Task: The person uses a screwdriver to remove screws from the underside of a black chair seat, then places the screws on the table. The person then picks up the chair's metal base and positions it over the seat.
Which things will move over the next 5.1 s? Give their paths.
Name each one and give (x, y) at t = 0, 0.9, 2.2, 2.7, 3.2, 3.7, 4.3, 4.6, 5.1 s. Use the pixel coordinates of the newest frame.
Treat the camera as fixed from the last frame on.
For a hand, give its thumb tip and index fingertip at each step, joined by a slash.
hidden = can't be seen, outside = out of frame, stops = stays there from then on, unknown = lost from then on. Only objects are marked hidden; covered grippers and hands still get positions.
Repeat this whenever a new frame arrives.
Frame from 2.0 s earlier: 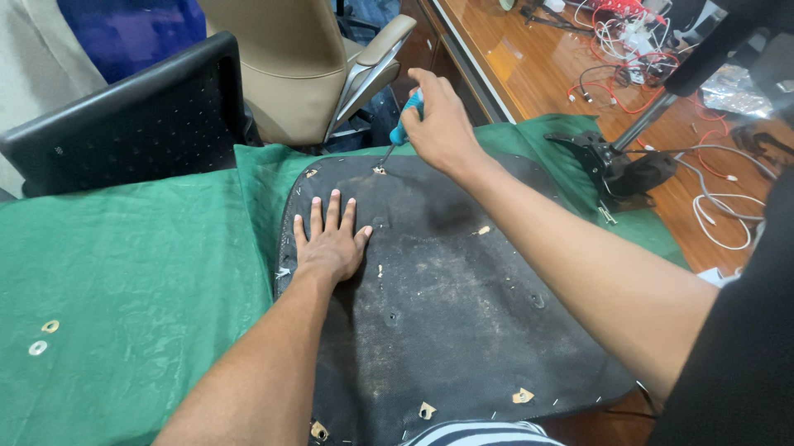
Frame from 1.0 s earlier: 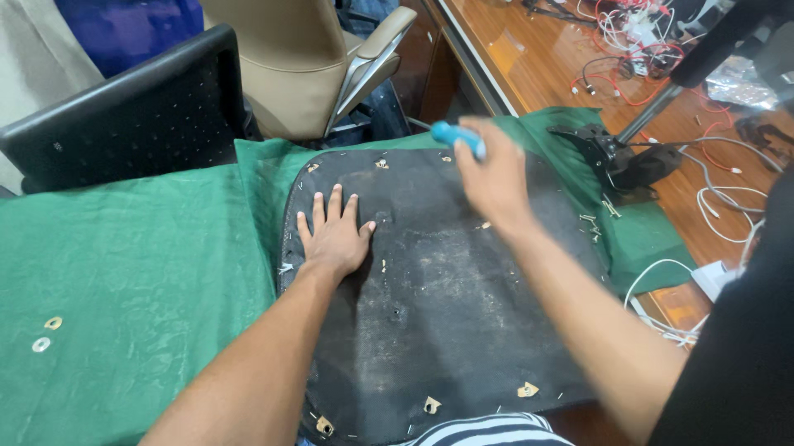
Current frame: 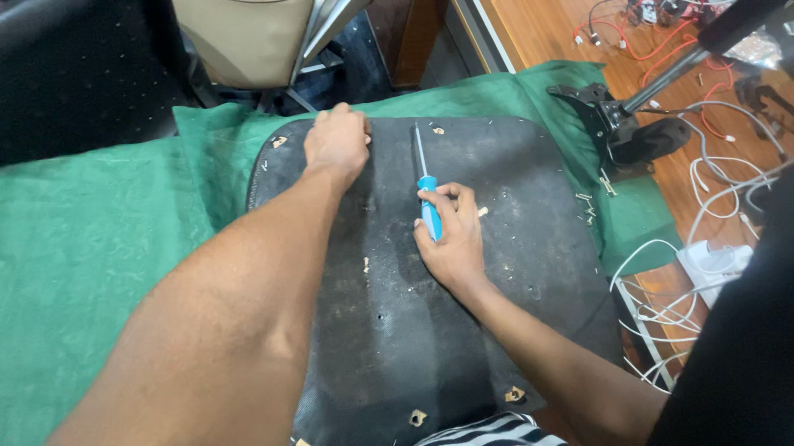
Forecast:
small metal screw: hidden (358, 131) (362, 125) (363, 117) (352, 100) (479, 185) (578, 273) (630, 258) hidden
left hand: (363, 144)/(365, 134) (380, 129)/(358, 133) (369, 130)/(362, 125) (368, 120)/(352, 120) (354, 105)/(348, 106) (463, 180)/(465, 177) (550, 264)/(550, 261) (584, 256)/(581, 249) (604, 232)/(602, 228)
right hand: (420, 226)/(422, 196) (418, 223)/(421, 193) (420, 222)/(423, 192) (422, 224)/(426, 194) (421, 223)/(427, 194) (471, 195)/(476, 172) (583, 279)/(576, 275) (632, 260)/(627, 256) (614, 224)/(605, 216)

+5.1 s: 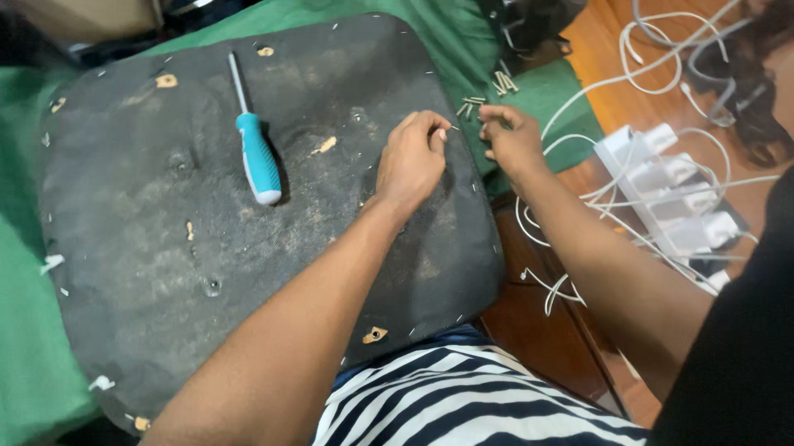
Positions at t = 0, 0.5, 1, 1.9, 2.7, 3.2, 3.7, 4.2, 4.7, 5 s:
blue-handled screwdriver: (249, 128) (229, 117) (413, 124) (552, 129) (567, 121) (588, 96) stops
wheeled chair base with metal column and mounting plate: (533, 25) (533, 25) (533, 25) (533, 25) (533, 25) (533, 25) outside outside outside outside
left hand: (441, 130)/(443, 127) (270, 163)/(226, 119) (413, 151)/(398, 127) (541, 134)/(513, 121) (513, 118)/(493, 99) (527, 13)/outside outside outside outside outside
right hand: (485, 122)/(480, 115) (465, 111)/(460, 107) (477, 126)/(480, 114) (549, 126)/(540, 135) (558, 111)/(563, 110) (616, 4)/outside outside outside outside outside

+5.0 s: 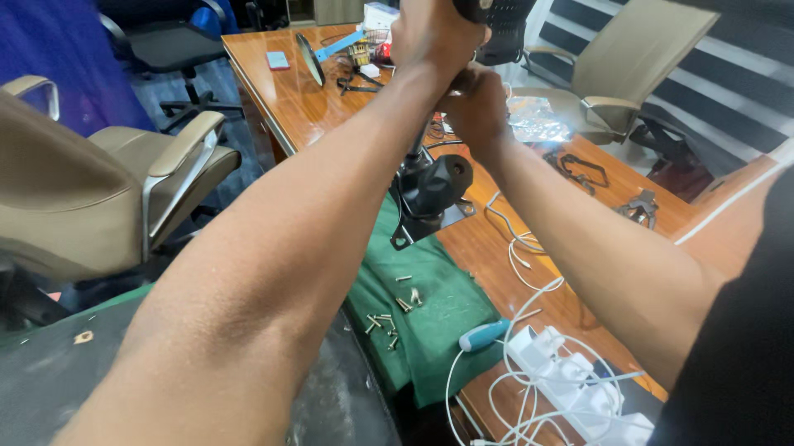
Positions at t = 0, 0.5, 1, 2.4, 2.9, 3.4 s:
wheeled chair base with metal column and mounting plate: (447, 81) (438, 84) (343, 113) (184, 223) (188, 265) (181, 275)
left hand: (482, 39)/(454, 2) (471, 24)/(436, 6) (343, 42)/(313, 39) (127, 293)/(94, 291) outside/(150, 422) outside/(102, 438)
right hand: (431, 98)/(433, 84) (414, 97)/(412, 83) (341, 124)/(340, 105) (309, 326)/(287, 301) (296, 374)/(275, 340) (254, 430)/(234, 393)

